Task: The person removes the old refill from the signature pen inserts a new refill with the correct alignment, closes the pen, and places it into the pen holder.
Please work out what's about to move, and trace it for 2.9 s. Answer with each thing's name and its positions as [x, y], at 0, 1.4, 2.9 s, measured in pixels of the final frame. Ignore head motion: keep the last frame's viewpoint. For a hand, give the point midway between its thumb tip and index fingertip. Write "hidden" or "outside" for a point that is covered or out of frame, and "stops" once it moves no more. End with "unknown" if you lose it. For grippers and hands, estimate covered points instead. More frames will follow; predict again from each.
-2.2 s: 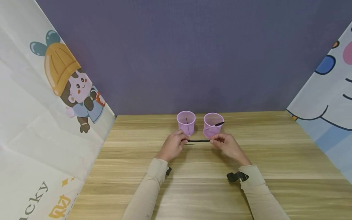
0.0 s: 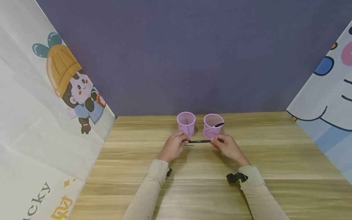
black signature pen: [202, 141] [202, 140] [214, 125]
left hand: [191, 142] [192, 141] [182, 134]
right hand: [214, 143] [213, 141] [231, 124]

